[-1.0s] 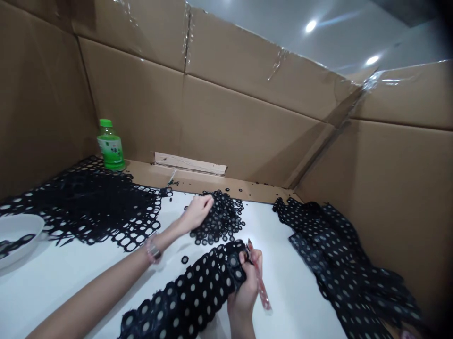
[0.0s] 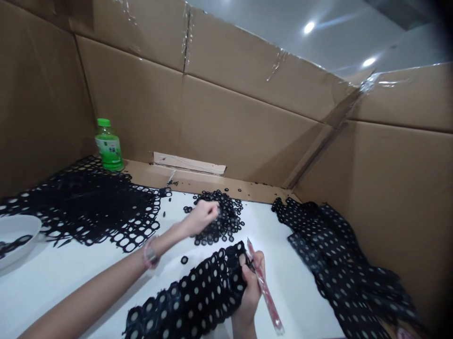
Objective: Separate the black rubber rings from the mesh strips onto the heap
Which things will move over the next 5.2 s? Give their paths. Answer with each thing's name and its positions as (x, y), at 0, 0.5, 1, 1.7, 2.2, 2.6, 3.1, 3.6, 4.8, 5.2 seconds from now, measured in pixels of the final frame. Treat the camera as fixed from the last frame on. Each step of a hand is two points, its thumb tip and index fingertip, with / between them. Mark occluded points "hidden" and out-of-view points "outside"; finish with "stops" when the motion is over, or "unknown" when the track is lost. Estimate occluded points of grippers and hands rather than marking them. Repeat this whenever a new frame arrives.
black perforated rubber strip: (193, 298) (196, 299) (196, 299) (195, 304) (198, 296) (200, 290) (194, 296) (191, 294) (204, 286) (205, 281)
pink pointed pen tool: (265, 288) (264, 272) (268, 277) (265, 282) (267, 272) (268, 265) (252, 259) (252, 251) stops
left hand: (216, 211)/(214, 222) (239, 253)/(226, 253) (233, 236)/(221, 249) (241, 250)/(223, 258) (222, 212)/(215, 218) (228, 246)/(218, 257) (228, 254)/(228, 253) (226, 256)/(224, 251) (229, 241)/(220, 256) (219, 205)/(215, 215)
right hand: (245, 262)/(247, 268) (243, 252)/(245, 255) (243, 259)/(245, 253) (240, 260)/(243, 257) unknown

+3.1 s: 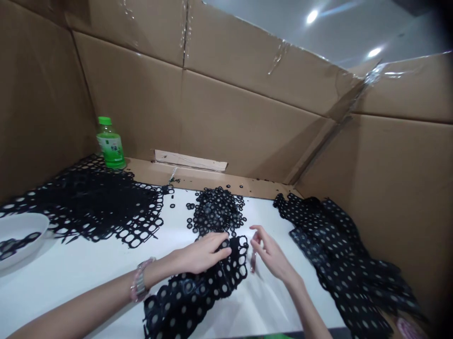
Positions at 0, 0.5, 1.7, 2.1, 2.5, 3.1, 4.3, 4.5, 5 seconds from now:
black perforated rubber strip: (198, 288) (196, 287) (208, 279) (209, 275) (208, 277) (213, 273) (219, 265) (219, 265) (219, 269)
pink pointed pen tool: (254, 253) (254, 246) (257, 246) (256, 245) (258, 243) stops
left hand: (231, 248)/(231, 247) (229, 250)/(227, 245) (232, 236)/(223, 251) (221, 201)/(217, 211) (237, 241)/(220, 244) (234, 237)/(227, 249) (214, 206)/(209, 218) (218, 207)/(213, 211) (240, 236)/(232, 248)
right hand: (254, 243)/(247, 235) (231, 245)/(231, 242) (238, 241)/(236, 236) (243, 236)/(241, 236) (236, 240)/(238, 235) (239, 242)/(242, 236) (247, 247)/(248, 234) (246, 244)/(246, 235) (242, 242)/(244, 234)

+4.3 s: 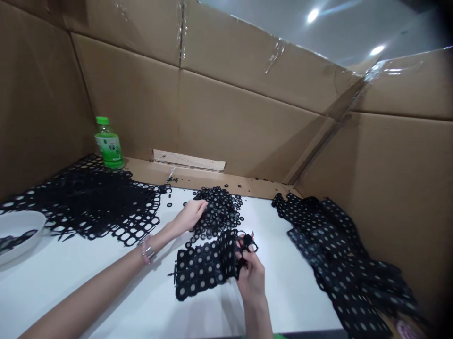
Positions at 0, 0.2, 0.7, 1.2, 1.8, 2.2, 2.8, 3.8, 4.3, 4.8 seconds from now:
black perforated rubber strip: (212, 264) (213, 264) (213, 268) (214, 265) (215, 262) (215, 263) (216, 265) (225, 261) stops
left hand: (210, 205)/(205, 217) (214, 206)/(209, 210) (234, 234)/(227, 247) (212, 203)/(209, 211) (225, 228)/(218, 242) (210, 202)/(207, 207) (228, 236)/(217, 250) (231, 246)/(222, 259) (210, 200)/(201, 207) (229, 219)/(218, 225)

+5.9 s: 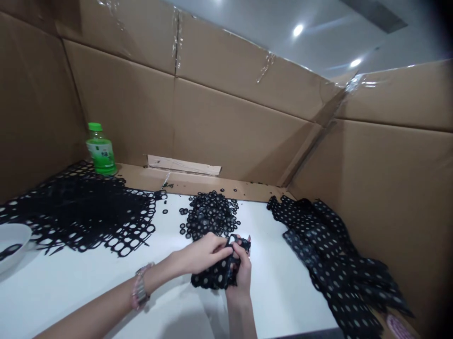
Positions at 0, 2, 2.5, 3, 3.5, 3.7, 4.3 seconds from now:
black perforated rubber strip: (221, 268) (222, 269) (228, 267) (235, 267) (229, 270) (233, 274) (225, 268)
left hand: (231, 247)/(220, 257) (205, 216)/(198, 222) (230, 276)/(214, 284) (228, 272)/(221, 280) (209, 247)/(200, 262) (203, 227)/(196, 232) (225, 241)/(223, 242)

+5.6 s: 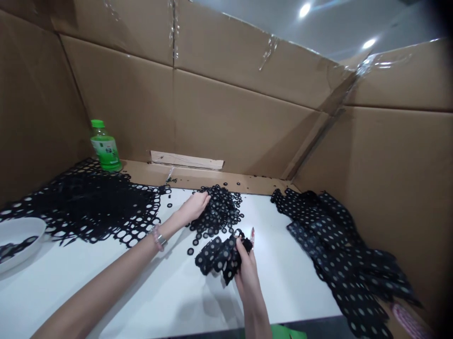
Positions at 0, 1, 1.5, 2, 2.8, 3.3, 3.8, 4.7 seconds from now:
black perforated rubber strip: (223, 256) (221, 258) (225, 261) (223, 255) (230, 250) (233, 259) (229, 276) (231, 268)
left hand: (211, 197)/(208, 204) (207, 200)/(203, 210) (228, 253)/(218, 252) (214, 220)/(211, 231) (226, 251)/(215, 253) (207, 207)/(201, 218) (234, 242)/(222, 242) (216, 215)/(212, 217)
right hand: (239, 240)/(239, 234) (231, 246)/(233, 244) (229, 242)/(230, 239) (230, 245)/(234, 241) (228, 243)/(236, 239) (237, 251)/(242, 243) (235, 250)/(233, 264) (240, 246)/(243, 238)

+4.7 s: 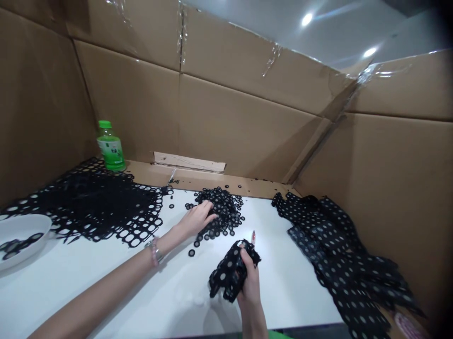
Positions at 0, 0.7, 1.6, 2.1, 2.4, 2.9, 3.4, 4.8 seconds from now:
black perforated rubber strip: (232, 269) (235, 269) (232, 268) (234, 266) (232, 260) (234, 260) (235, 274) (249, 274)
left hand: (218, 217)/(213, 218) (209, 209)/(204, 220) (229, 250)/(224, 265) (208, 208)/(204, 219) (215, 217)/(209, 225) (212, 230)/(203, 246) (225, 228)/(221, 231) (204, 212)/(203, 221)
right hand: (241, 248)/(244, 240) (246, 248)/(242, 248) (231, 253)/(233, 254) (237, 255)/(242, 249) (234, 257)/(242, 249) (240, 261)/(247, 250) (231, 252)/(236, 261) (254, 262)/(254, 260)

